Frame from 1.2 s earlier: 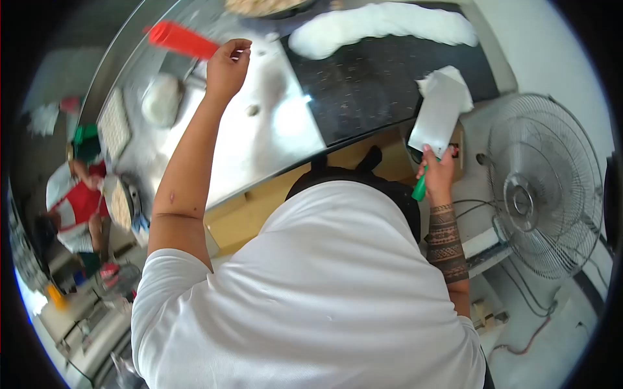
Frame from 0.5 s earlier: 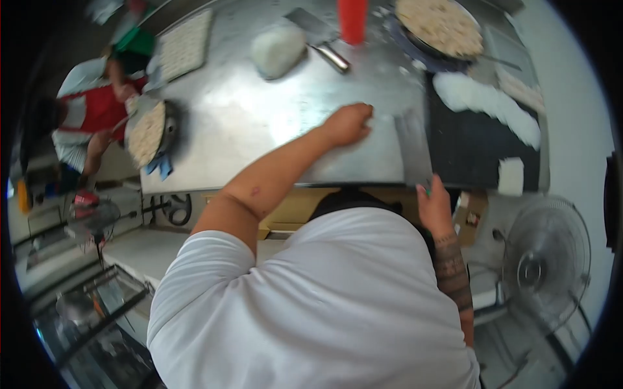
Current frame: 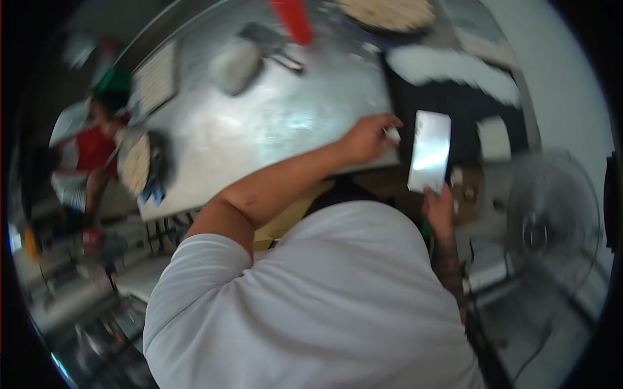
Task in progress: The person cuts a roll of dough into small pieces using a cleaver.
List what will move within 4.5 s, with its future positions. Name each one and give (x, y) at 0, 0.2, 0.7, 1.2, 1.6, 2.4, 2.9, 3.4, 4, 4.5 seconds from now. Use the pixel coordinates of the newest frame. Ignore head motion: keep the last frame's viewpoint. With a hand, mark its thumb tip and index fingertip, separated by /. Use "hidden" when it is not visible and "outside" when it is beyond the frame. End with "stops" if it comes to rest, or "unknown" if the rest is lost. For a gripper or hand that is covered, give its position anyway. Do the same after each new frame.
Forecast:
cleaver with green handle: (429, 156) (449, 171) (500, 161) (475, 156) (433, 170) (439, 171) (436, 173) (453, 145) (463, 167) (439, 166)
small piece of white dough: (391, 134) (420, 141) (417, 141) (415, 140) (415, 140) (415, 140) (415, 140) (415, 140) (430, 139) (475, 141)
left hand: (394, 142)/(399, 126) (425, 146)/(426, 139) (453, 167)/(465, 138) (469, 136)/(473, 103) (438, 160)/(460, 143) (449, 164)/(472, 149) (446, 165)/(474, 149) (448, 108)/(453, 99) (425, 122)/(420, 108) (451, 163)/(476, 152)
right hand: (425, 186)/(427, 183) (440, 195)/(441, 198) (491, 181)/(489, 185) (467, 179)/(469, 177) (431, 192)/(436, 179) (435, 188)/(444, 181) (435, 188)/(443, 180) (451, 173)/(459, 173) (458, 194)/(461, 193) (433, 183)/(440, 178)

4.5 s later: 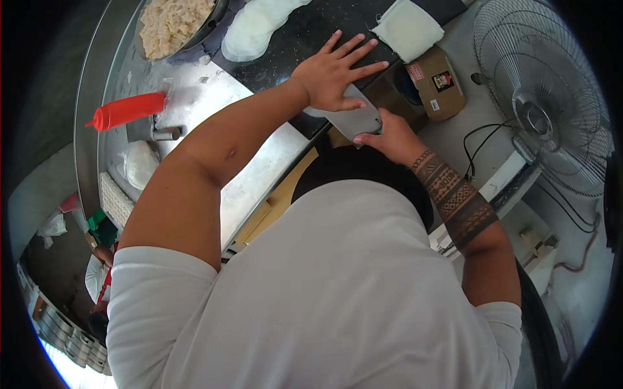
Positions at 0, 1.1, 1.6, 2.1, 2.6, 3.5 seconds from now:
cleaver with green handle: (352, 115) (342, 118) (358, 90) (360, 84) (366, 56) (320, 119)
left hand: (364, 100)/(387, 65) (351, 104)/(374, 66) (360, 75)/(384, 32) (362, 63)/(381, 26) (353, 10)/outside (284, 91)/(276, 81)
right hand: (357, 139)/(369, 119) (350, 145)/(363, 120) (363, 119)/(376, 97) (366, 113)/(382, 93) (377, 81)/(389, 63) (346, 135)/(354, 112)

